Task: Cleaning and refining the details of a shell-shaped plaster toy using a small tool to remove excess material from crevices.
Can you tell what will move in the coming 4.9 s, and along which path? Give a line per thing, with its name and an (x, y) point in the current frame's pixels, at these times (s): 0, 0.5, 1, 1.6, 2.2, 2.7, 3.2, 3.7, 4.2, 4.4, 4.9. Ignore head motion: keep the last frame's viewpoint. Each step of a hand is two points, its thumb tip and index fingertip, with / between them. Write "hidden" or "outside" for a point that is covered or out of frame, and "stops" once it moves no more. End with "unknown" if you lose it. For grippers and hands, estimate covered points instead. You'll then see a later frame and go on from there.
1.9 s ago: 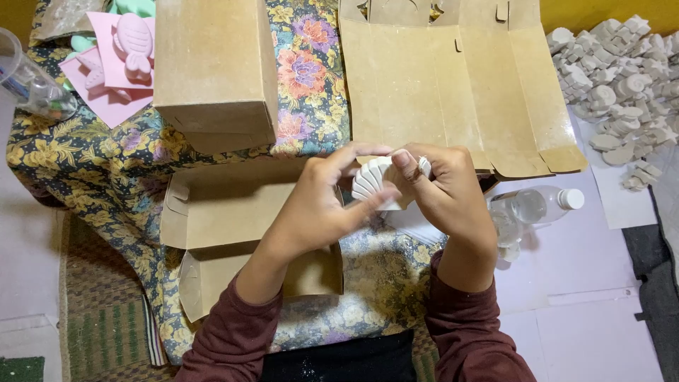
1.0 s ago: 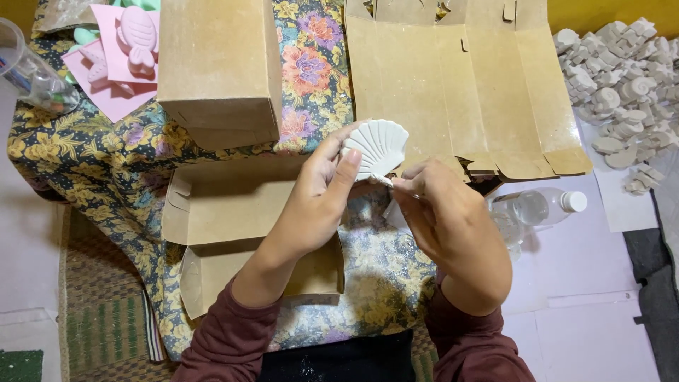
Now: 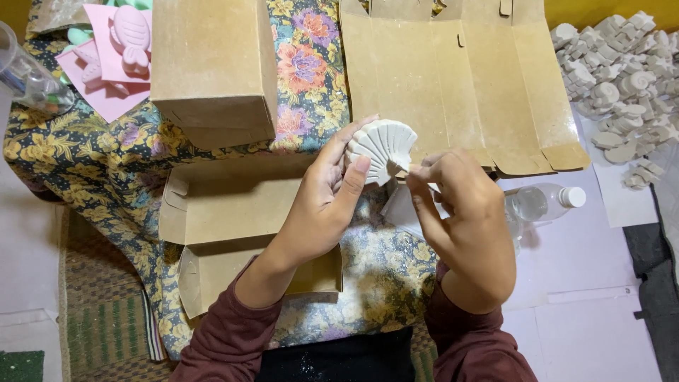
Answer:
white plaster shell: (382, 151) (375, 162) (385, 177) (387, 182) (389, 188) (386, 183) (374, 187) (382, 193) (372, 186) (371, 187) (372, 194)
small plaster-coated brush tool: (410, 167) (415, 196) (405, 203) (404, 199) (406, 187) (440, 170) (434, 179) (451, 178) (412, 194) (408, 195) (403, 183)
left hand: (359, 157)/(369, 113) (363, 156)/(379, 132) (368, 149)/(392, 172) (380, 153)/(402, 182) (396, 173)/(406, 199) (355, 163)/(382, 157) (401, 195)/(389, 162) (408, 232)/(407, 142) (388, 219)/(388, 149) (392, 228)/(386, 155) (395, 231)/(394, 163)
right hand: (414, 178)/(423, 186) (416, 205)/(426, 201) (407, 210)/(430, 213) (405, 206)/(421, 205) (404, 195)/(422, 194) (407, 211)/(420, 140) (407, 170)/(386, 171) (424, 172)/(400, 186) (413, 201)/(422, 196) (410, 201)/(418, 195) (408, 187)/(413, 181)

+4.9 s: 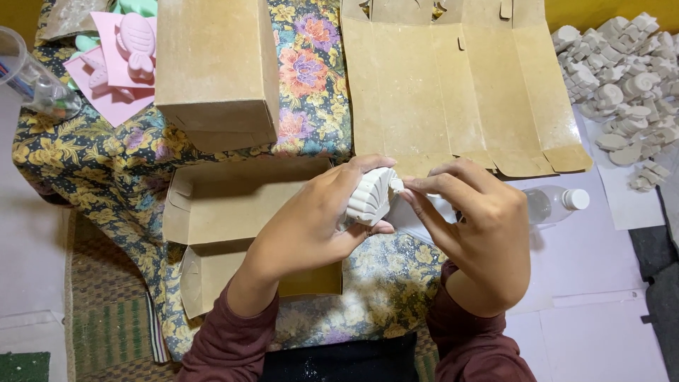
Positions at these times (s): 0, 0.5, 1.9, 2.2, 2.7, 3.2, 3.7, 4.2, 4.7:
white plaster shell: (370, 196) (373, 198) (374, 200) (376, 194) (378, 189) (376, 190) (377, 181) (373, 190) (374, 188)
small plaster-coated brush tool: (401, 186) (411, 176) (410, 187) (395, 211) (396, 208) (406, 193) (393, 203) (420, 172) (392, 204)
left hand: (393, 233)/(391, 166) (392, 234)/(396, 170) (388, 233)/(400, 177) (384, 221)/(400, 167) (382, 215)/(400, 167) (376, 210)/(400, 165) (369, 199)/(402, 168) (352, 193)/(405, 172) (366, 199)/(398, 192)
right hand: (406, 189)/(411, 183) (412, 176)/(421, 178) (412, 190)/(418, 187) (395, 215)/(398, 210) (399, 209)/(401, 203) (403, 198)/(409, 195) (396, 200)/(399, 196) (420, 172)/(430, 177) (395, 204)/(398, 199)

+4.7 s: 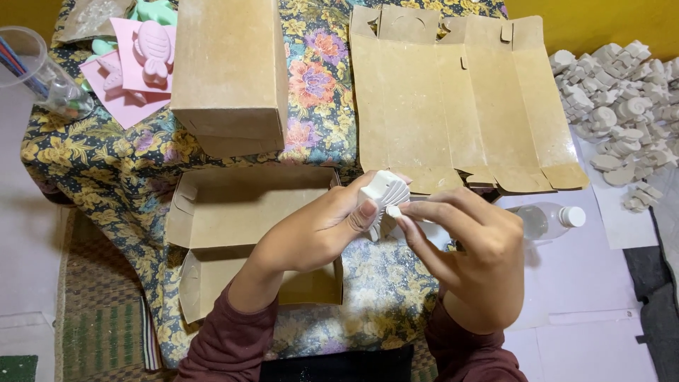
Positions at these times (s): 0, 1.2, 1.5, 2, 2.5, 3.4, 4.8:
white plaster shell: (383, 197) (388, 211) (387, 218) (384, 219) (382, 221) (383, 222) (387, 209)
small plaster-coated brush tool: (399, 213) (420, 193) (407, 221) (405, 222) (410, 221) (414, 215) (432, 194)
left hand: (376, 207)/(404, 202) (380, 211)/(410, 210) (382, 209)/(391, 234) (379, 203)/(383, 236) (378, 208)/(384, 243) (383, 208)/(376, 238) (399, 230)/(407, 204)
right hand: (402, 214)/(406, 209) (421, 193)/(429, 195) (410, 222)/(415, 216) (408, 223)/(411, 217) (411, 226)/(415, 220) (416, 221)/(420, 213) (433, 200)/(449, 206)

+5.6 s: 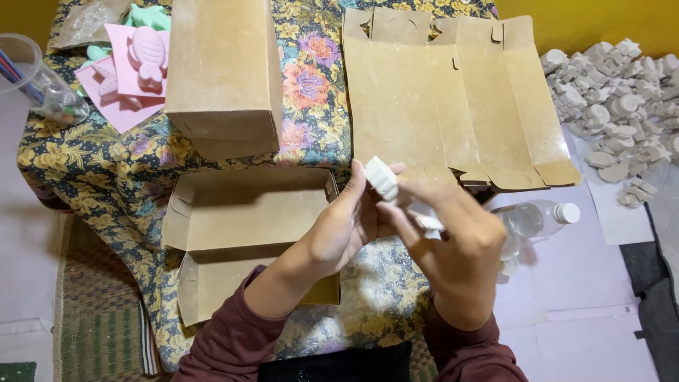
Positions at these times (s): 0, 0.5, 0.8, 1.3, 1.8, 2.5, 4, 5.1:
white plaster shell: (381, 179) (365, 194) (372, 205) (378, 216) (378, 215) (385, 223) (376, 209) (378, 201)
small plaster-coated brush tool: (426, 222) (424, 197) (407, 200) (399, 205) (387, 200) (383, 217) (383, 202) (374, 208)
left hand: (358, 166)/(411, 168) (341, 154)/(402, 200) (355, 163)/(401, 208) (364, 172)/(398, 217) (364, 174)/(400, 217) (377, 178)/(401, 228) (354, 168)/(396, 211) (357, 166)/(399, 206)
right hand: (383, 205)/(399, 182) (433, 206)/(437, 206) (415, 208)/(416, 198) (403, 206)/(418, 211) (401, 200)/(406, 216) (396, 208)/(403, 221) (396, 200)/(403, 217) (393, 204)/(393, 212)

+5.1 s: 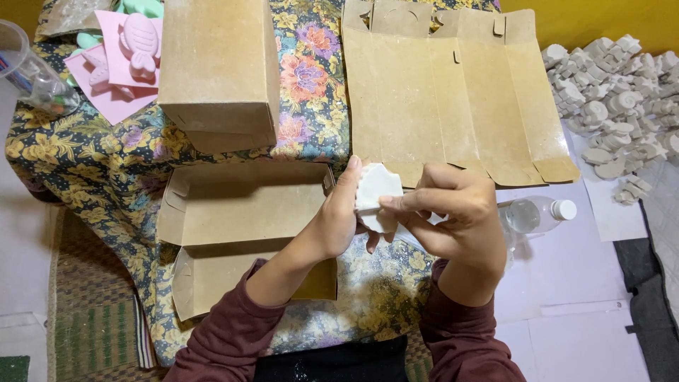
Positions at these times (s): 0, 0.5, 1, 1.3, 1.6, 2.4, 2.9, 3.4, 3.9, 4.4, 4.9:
white plaster shell: (378, 196) (379, 202) (384, 204) (386, 210) (377, 202) (378, 210) (374, 205) (380, 221) (384, 224) (386, 231) (391, 199)
small plaster-coated brush tool: (375, 204) (379, 180) (380, 219) (382, 219) (397, 235) (401, 205) (398, 233) (408, 206) (411, 218) (446, 181) (444, 161)
left hand: (357, 161)/(399, 202) (353, 164)/(396, 203) (367, 171)/(405, 205) (370, 168)/(404, 217) (359, 161)/(396, 209) (359, 160)/(397, 214) (355, 159)/(394, 208) (375, 173)/(404, 225) (376, 179)/(413, 212) (384, 186)/(403, 229) (367, 167)/(410, 188)
right hand: (394, 200)/(394, 208) (397, 184)/(394, 191) (398, 209)/(395, 224) (398, 217)/(403, 231) (407, 230)/(415, 240) (412, 201)/(427, 214) (407, 221)/(422, 231) (419, 208)/(425, 208) (417, 215)/(426, 221) (411, 244)/(419, 165) (443, 170)/(443, 159)

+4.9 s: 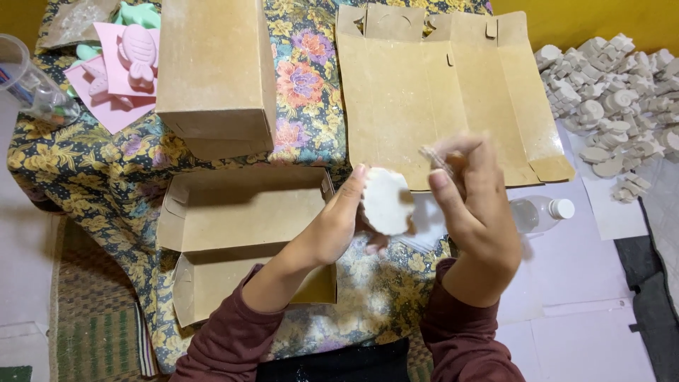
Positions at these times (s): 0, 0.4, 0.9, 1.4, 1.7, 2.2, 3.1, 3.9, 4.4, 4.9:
white plaster shell: (386, 201) (376, 178) (374, 182) (377, 180) (378, 181) (378, 183) (379, 183) (384, 190) (379, 182) (378, 187)
small plaster-coated brush tool: (436, 161) (400, 194) (400, 180) (390, 199) (386, 200) (395, 174) (377, 182) (386, 173) (380, 207) (392, 195)
left hand: (362, 170)/(405, 189) (337, 162)/(382, 152) (338, 159)/(381, 156) (342, 159)/(385, 157) (345, 159)/(386, 159) (346, 162)/(386, 157) (341, 168)/(383, 159) (352, 175)/(395, 167) (339, 162)/(388, 154) (339, 166)/(385, 159)
right hand: (435, 170)/(435, 159) (407, 202)/(410, 194) (409, 188)/(418, 182) (399, 203)/(410, 201) (397, 204)/(407, 202) (402, 182)/(412, 177) (393, 184)/(395, 196) (403, 175)/(405, 185) (395, 198)/(401, 212) (402, 191)/(409, 201)

